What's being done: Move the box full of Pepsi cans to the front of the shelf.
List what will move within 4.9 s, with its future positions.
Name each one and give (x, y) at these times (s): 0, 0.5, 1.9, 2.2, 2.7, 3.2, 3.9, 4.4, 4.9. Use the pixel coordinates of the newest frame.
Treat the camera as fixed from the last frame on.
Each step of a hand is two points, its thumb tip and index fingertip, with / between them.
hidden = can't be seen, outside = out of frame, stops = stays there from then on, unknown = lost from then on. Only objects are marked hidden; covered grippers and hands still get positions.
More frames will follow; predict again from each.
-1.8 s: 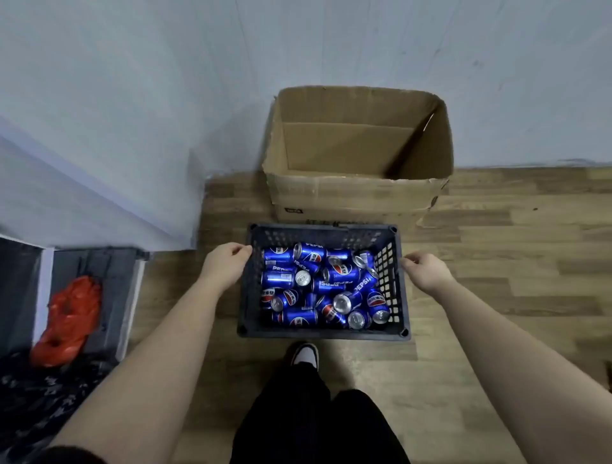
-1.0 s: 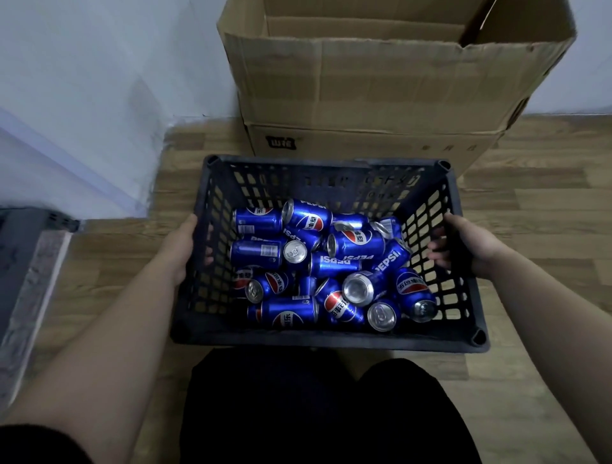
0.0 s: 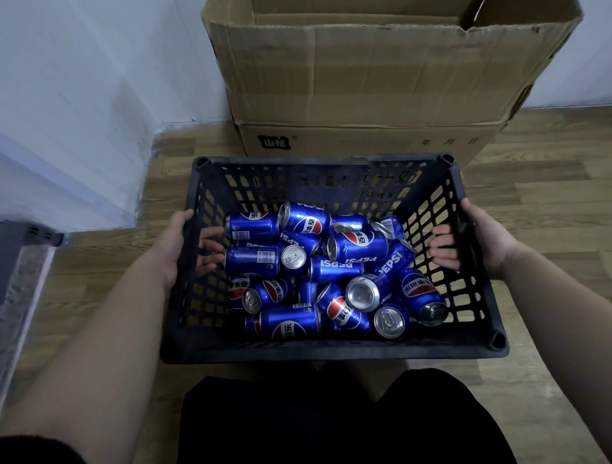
right hand: (457, 200)/(429, 235) (463, 204)/(443, 241) unknown

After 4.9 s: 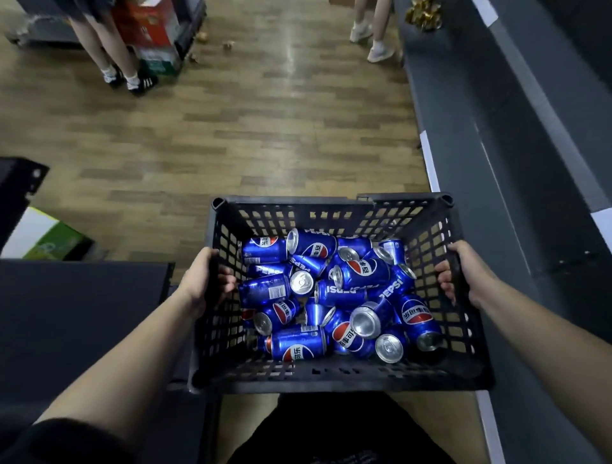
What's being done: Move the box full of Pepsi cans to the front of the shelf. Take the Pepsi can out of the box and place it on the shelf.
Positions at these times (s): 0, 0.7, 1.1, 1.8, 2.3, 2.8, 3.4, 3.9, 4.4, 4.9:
black plastic crate of Pepsi cans: (338, 294) (326, 131) (340, 81) (381, 47) (392, 55) (389, 99) (392, 131) (390, 138) (397, 116) (397, 116)
blue Pepsi can: (361, 273) (342, 114) (354, 68) (398, 45) (407, 60) (401, 105) (401, 138) (400, 146) stops
blue Pepsi can: (371, 318) (348, 157) (353, 106) (380, 75) (384, 84) (378, 122) (381, 151) (378, 157) stops
blue Pepsi can: (340, 295) (328, 145) (341, 98) (380, 66) (392, 75) (388, 115) (390, 144) (388, 152) stops
left hand: (219, 253)/(228, 273) (247, 98)/(250, 112) (281, 43)/(283, 52) (358, 6)/(355, 12) (392, 17)/(388, 19) (397, 64)/(392, 71) (401, 101)/(395, 106) (400, 107)/(394, 113) (401, 83)/(397, 90) (394, 84)/(390, 92)
right hand: (445, 246)/(434, 272) (403, 103)/(396, 117) (412, 71)/(402, 81) (437, 67)/(423, 70) (432, 86)/(418, 87) (419, 124)/(407, 125) (413, 157)/(405, 157) (411, 164)/(402, 165) (412, 142)/(409, 142) (397, 127)/(396, 127)

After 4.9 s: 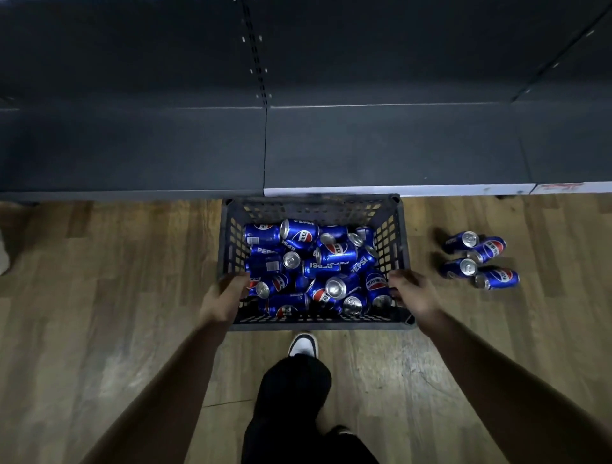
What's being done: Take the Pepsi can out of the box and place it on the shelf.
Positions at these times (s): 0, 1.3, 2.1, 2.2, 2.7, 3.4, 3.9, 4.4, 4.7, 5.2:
blue Pepsi can: (336, 253) (335, 257) (335, 259) (336, 259) (375, 184) hidden hidden hidden hidden hidden
left hand: (251, 273)/(250, 276) (305, 269)/(299, 254) (310, 266)/(305, 252) (310, 264)/(305, 249) (316, 206)/(311, 173) unknown
right hand: (387, 275)/(385, 276) (338, 271)/(347, 243) (339, 272)/(346, 247) (338, 271)/(347, 248) (364, 220)/(389, 189) unknown

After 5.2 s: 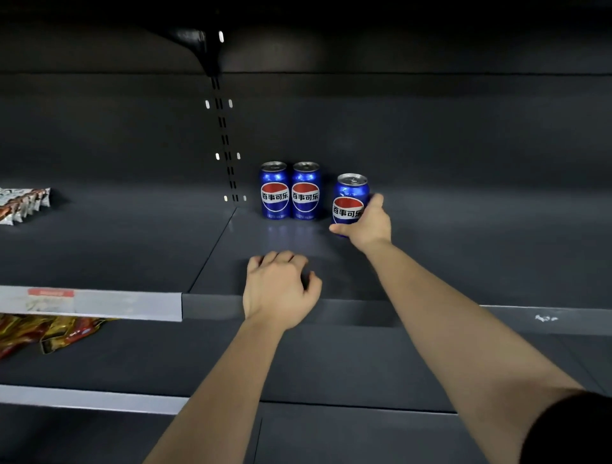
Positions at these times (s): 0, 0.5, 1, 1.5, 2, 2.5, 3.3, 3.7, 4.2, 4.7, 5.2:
blue Pepsi can: (350, 204) (337, 193) stops
left hand: (311, 272)/(305, 268) (311, 272)/(304, 268) (310, 273)/(304, 269) (316, 278)/(308, 265) (282, 352)/(281, 312) outside outside outside outside outside outside
right hand: (331, 228)/(363, 207) (333, 216)/(351, 194) (331, 213)/(349, 205) (335, 238)/(342, 228) (353, 319)/(367, 287) outside outside outside outside outside outside

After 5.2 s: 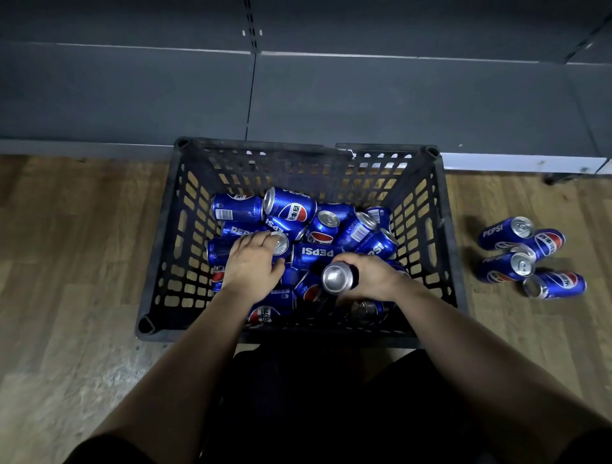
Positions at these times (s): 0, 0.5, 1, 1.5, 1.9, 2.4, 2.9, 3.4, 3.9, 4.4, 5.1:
blue Pepsi can: (341, 277) (381, 222) hidden hidden hidden hidden hidden hidden hidden hidden hidden
left hand: (281, 256)/(279, 233) (273, 234)/(275, 195) unknown
right hand: (335, 304)/(331, 264) (351, 244)/(371, 222) unknown

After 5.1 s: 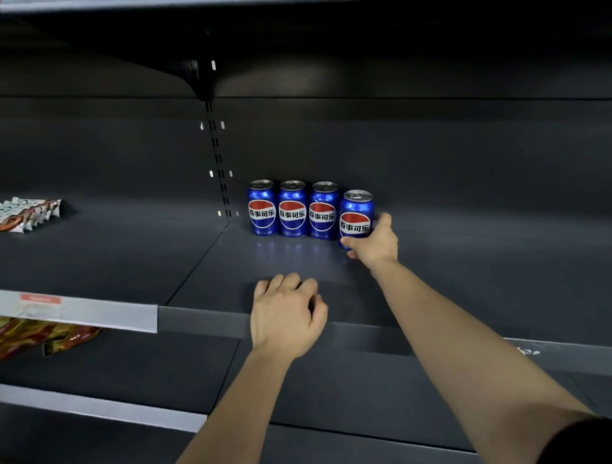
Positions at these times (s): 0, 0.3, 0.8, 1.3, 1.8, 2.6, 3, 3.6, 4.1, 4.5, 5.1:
left hand: (314, 297)/(310, 301) (315, 297)/(310, 302) (315, 297)/(310, 304) (311, 330)/(301, 308) outside outside outside outside outside outside outside
right hand: (344, 242)/(370, 219) (348, 234)/(371, 220) (347, 239)/(361, 222) (363, 307)/(359, 293) outside outside outside outside outside outside outside

